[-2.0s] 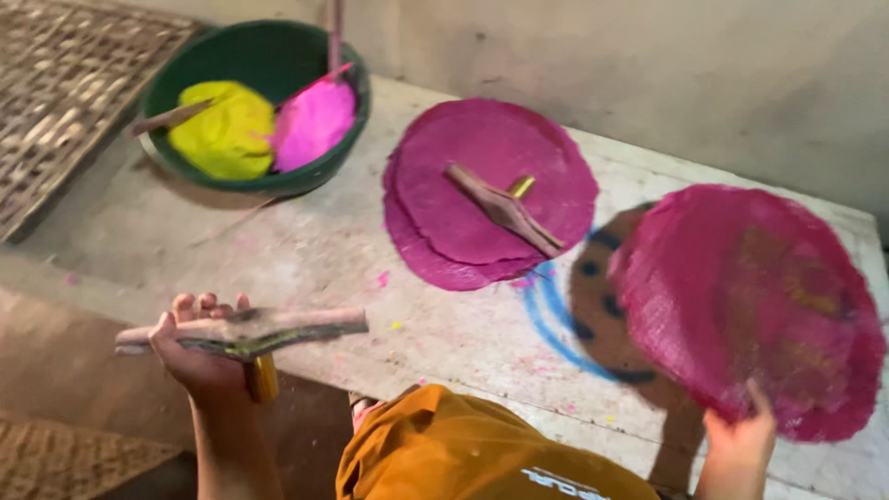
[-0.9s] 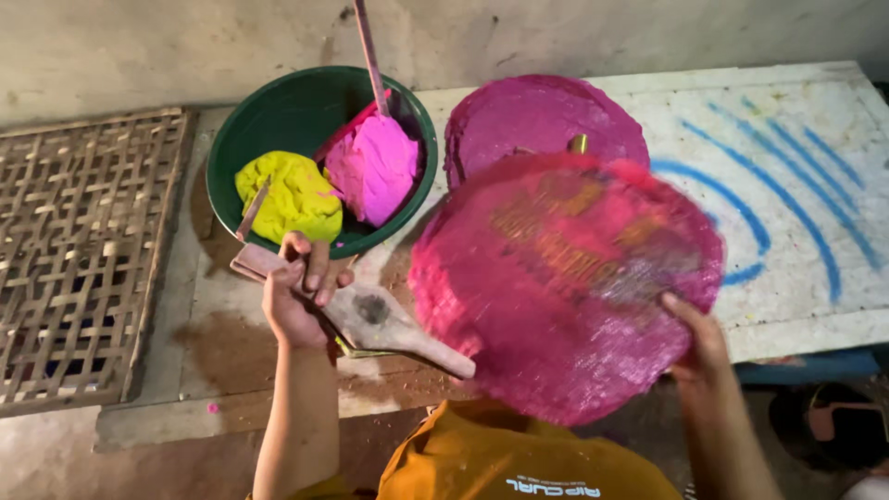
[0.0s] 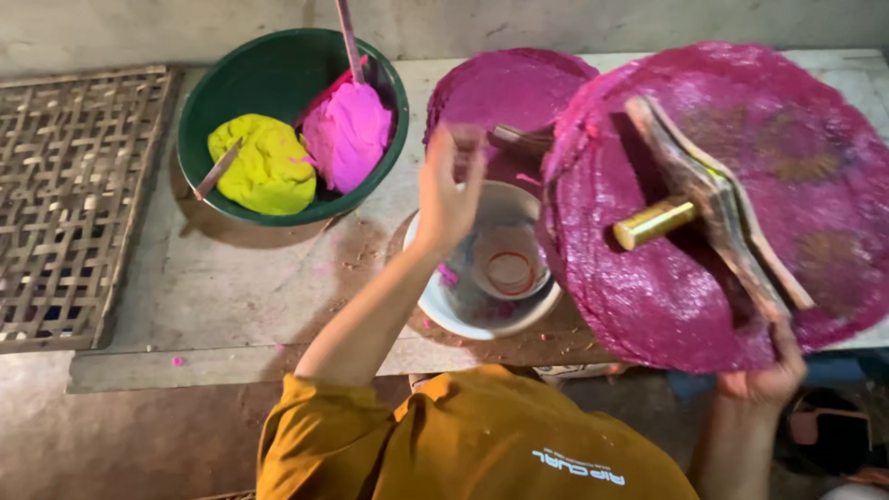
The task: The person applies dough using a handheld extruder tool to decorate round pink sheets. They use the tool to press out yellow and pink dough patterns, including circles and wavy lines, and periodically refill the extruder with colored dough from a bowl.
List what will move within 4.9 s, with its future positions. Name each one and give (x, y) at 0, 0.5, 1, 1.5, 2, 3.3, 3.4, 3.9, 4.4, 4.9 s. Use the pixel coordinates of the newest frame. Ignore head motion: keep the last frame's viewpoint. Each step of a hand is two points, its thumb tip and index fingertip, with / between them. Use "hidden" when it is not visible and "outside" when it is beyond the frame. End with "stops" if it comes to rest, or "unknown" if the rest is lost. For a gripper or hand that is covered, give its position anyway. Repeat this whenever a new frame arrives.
stack of glossy round pink sheets: (722, 206) (706, 206) (546, 250) (558, 253) (544, 251) stops
brass extruder barrel with wooden handles: (690, 208) (677, 217) (520, 265) (544, 273) (684, 209) (716, 176) (724, 172) (631, 205) (413, 300) (374, 429)
white extruder plunger with wooden handles: (722, 194) (701, 198) (530, 246) (546, 251) (699, 199) (742, 159) (753, 151) (660, 196) (432, 275) (397, 415)
white plastic ring mold: (508, 264) (493, 267) (446, 240) (492, 282) (549, 273) stops
green plastic bowl of dough: (293, 126) (293, 126) (293, 126) (293, 126) (293, 126) (293, 126) (303, 158) (304, 192) (284, 228) (284, 228)
wooden spatula for yellow dough: (218, 168) (218, 168) (218, 168) (218, 168) (218, 168) (218, 168) (218, 168) (218, 228) (183, 241) (183, 241)
left hand: (478, 158)/(477, 143) (477, 269)/(477, 269) (447, 282)/(442, 273) (489, 321)/(488, 311) (448, 231)/(399, 214) (316, 246)/(322, 252) (300, 232)/(305, 240) (277, 275)/(281, 275) (405, 313)/(394, 273) (399, 406)/(420, 358)
right hand: (785, 318)/(763, 281) (780, 309)/(761, 281) (637, 282)/(618, 275) (588, 301)/(586, 232) (673, 243)/(673, 235) (692, 210)/(708, 181) (693, 212)/(697, 193) (663, 242)/(664, 229) (479, 308)/(475, 251) (422, 408)/(435, 365)

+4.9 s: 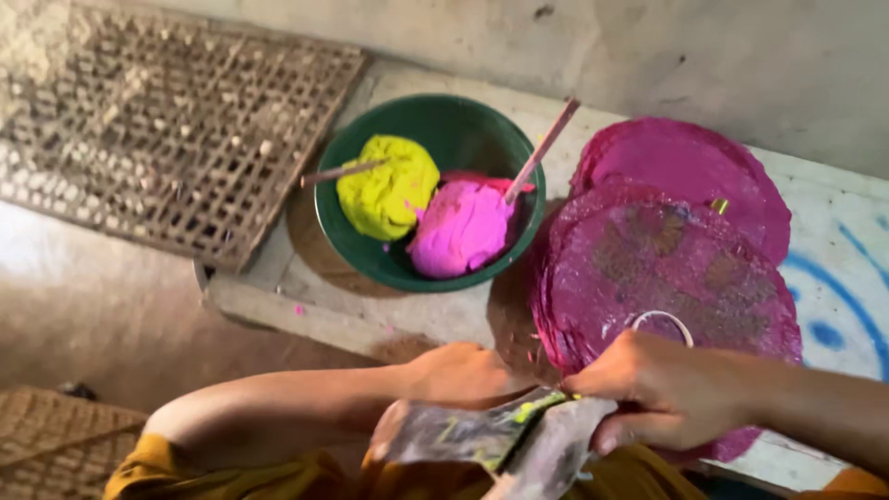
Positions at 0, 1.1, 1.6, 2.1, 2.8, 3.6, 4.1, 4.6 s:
brass extruder barrel with wooden handles: (486, 431) (438, 378) (303, 297) (281, 258) (227, 224) (314, 212) (325, 214) (330, 213)
white extruder plunger with wooden handles: (556, 447) (501, 325) (312, 211) (298, 182) (223, 153) (316, 154) (324, 155) (370, 157)
wooden spatula for yellow dough: (342, 172) (342, 172) (342, 172) (342, 172) (358, 212) (433, 181) (395, 240) (381, 193)
left hand: (516, 422)/(548, 389) (466, 411)/(470, 379) (318, 291)/(302, 253) (290, 256)/(281, 229) (259, 227)/(234, 203) (344, 211)/(331, 192) (351, 211)/(336, 191) (337, 213)/(340, 158)
right hand: (600, 461)/(594, 415) (534, 304)/(500, 283) (291, 287)/(249, 267) (279, 274)/(258, 255) (357, 192)/(358, 205) (452, 201)/(454, 188) (412, 258)/(395, 227) (405, 204)/(393, 190)

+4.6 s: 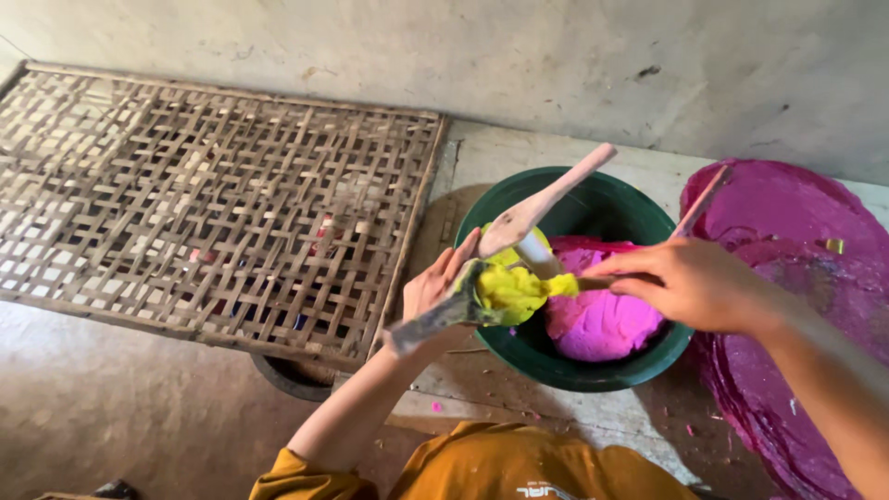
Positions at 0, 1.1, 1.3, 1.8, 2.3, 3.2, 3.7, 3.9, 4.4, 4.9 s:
brass extruder barrel with wooden handles: (475, 292) (411, 266) (425, 250) (446, 230) (449, 252) (775, 464) outside outside (870, 407) (827, 373)
white extruder plunger with wooden handles: (517, 226) (421, 197) (442, 169) (448, 163) (510, 191) outside outside outside outside (862, 352)
white plastic ring mold: (842, 410) (842, 410) (842, 410) (842, 410) (842, 410) (842, 410) (842, 410) (815, 420) (761, 379) (761, 379)
wooden spatula for yellow dough: (583, 283) (522, 258) (493, 275) (506, 282) (520, 277) (587, 284) stops
left hand: (483, 291)/(481, 230) (432, 254)/(409, 213) (450, 257)/(438, 216) (453, 237)/(435, 202) (484, 291)/(484, 263) (778, 490)/(809, 475) (879, 398)/(888, 353) (803, 391)/(788, 372) (851, 311)/(832, 303) (735, 262)/(764, 270)
right hand: (611, 293)/(587, 275) (596, 283)/(577, 256) (519, 309)/(503, 268) (518, 307)/(506, 277) (524, 290)/(521, 289) outside outside outside outside/(874, 457) outside/(887, 442)

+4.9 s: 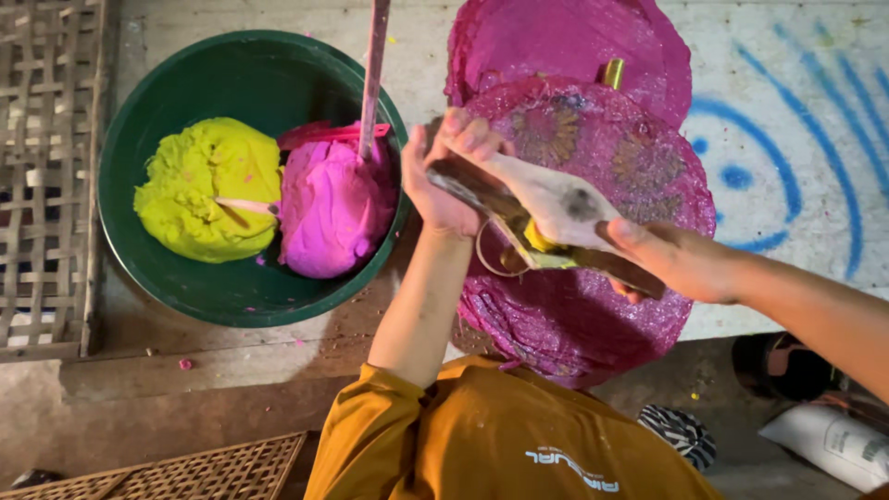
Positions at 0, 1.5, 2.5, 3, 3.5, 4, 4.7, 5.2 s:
brass extruder barrel with wooden handles: (535, 239) (630, 238) (564, 228) (534, 178) (534, 157) (585, 178) (772, 255) (785, 250)
white extruder plunger with wooden handles: (569, 206) (694, 229) (612, 201) (552, 147) (553, 127) (621, 157) (821, 262) (834, 250)
white plastic ring mold: (506, 247) (515, 250) (526, 184) (526, 184) (526, 184) (526, 184) (596, 129) (593, 134)
left hand: (413, 128)/(448, 131) (515, 291)/(503, 200) (515, 122)/(544, 87) (439, 59)/(452, 82) (449, 36)/(460, 65) (502, 110)/(516, 107) (608, 159)/(597, 71) (486, 208)/(514, 174)
right hand: (616, 221)/(620, 288) (754, 276)/(665, 292) (646, 223)/(616, 259) (589, 159)/(605, 214) (587, 144)/(588, 163) (671, 168)/(652, 218) (826, 315)/(727, 305) (835, 310)/(746, 295)

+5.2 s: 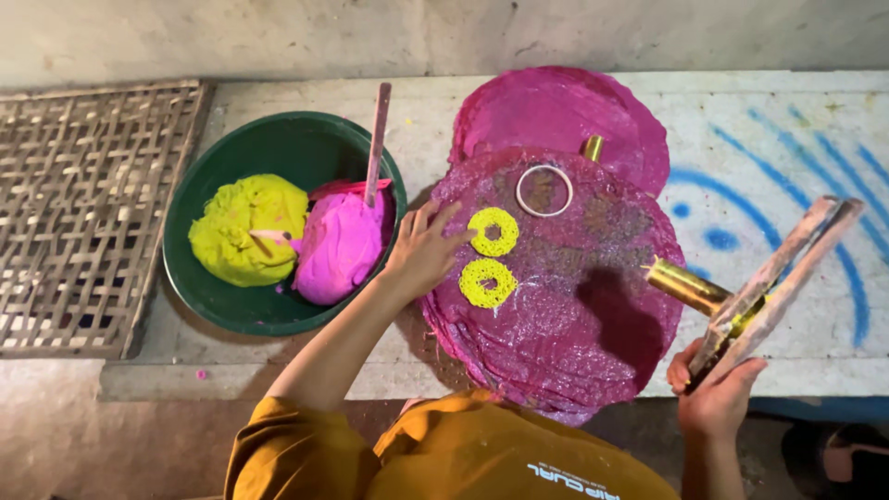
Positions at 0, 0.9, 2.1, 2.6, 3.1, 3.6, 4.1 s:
brass extruder barrel with wooden handles: (725, 308) (389, 427) (150, 269) (157, 273) (168, 272) (96, 249) (168, 263)
white extruder plunger with wooden handles: (767, 308) (380, 466) (149, 191) (146, 206) (155, 207) (88, 179) (203, 207)
wooden spatula for yellow dough: (271, 236) (271, 236) (249, 246) (256, 233) (271, 237) (276, 235) (192, 247)
left hand: (452, 260)/(475, 232) (411, 400)/(434, 380) (185, 272)/(184, 259) (187, 260)/(162, 241) (195, 263)/(171, 245) (110, 227)/(83, 209) (197, 272)/(180, 225)
right hand: (776, 366)/(699, 354) (416, 477)/(406, 387) (227, 239)/(226, 209) (249, 240)/(256, 236) (261, 244)/(252, 235) (257, 248)/(267, 252) (158, 261)/(164, 256)

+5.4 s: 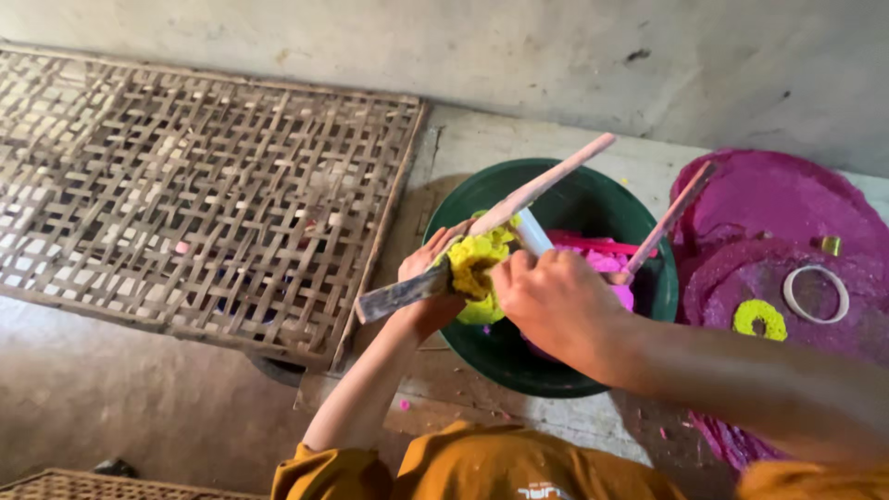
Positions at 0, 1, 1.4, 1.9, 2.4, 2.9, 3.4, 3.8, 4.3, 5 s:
brass extruder barrel with wooden handles: (456, 272) (429, 256) (469, 259) (438, 233) (449, 235) (446, 220) (422, 216) (541, 336) (631, 405) (837, 436)
white extruder plunger with wooden handles: (507, 215) (471, 196) (524, 200) (476, 152) (482, 146) (471, 133) (467, 139) (722, 313) (855, 445) outside
wooden spatula for yellow dough: (521, 271) (549, 254) (527, 263) (505, 253) (514, 239) (511, 244) (515, 303) (508, 280) stops
left hand: (479, 284)/(480, 224) (461, 256)/(453, 215) (487, 267)/(493, 218) (466, 226)/(455, 195) (469, 225)/(447, 176) (464, 217)/(452, 181) (452, 232)/(452, 223) (562, 378)/(577, 339) (645, 447)/(662, 413) (856, 480)/outside
right hand: (527, 287)/(528, 279) (616, 283)/(600, 259) (526, 276)/(522, 263) (522, 285)/(507, 247) (530, 270)/(518, 231) (524, 268)/(516, 232) (522, 282)/(510, 254) (788, 302)/(671, 241) (845, 454)/(875, 359) outside

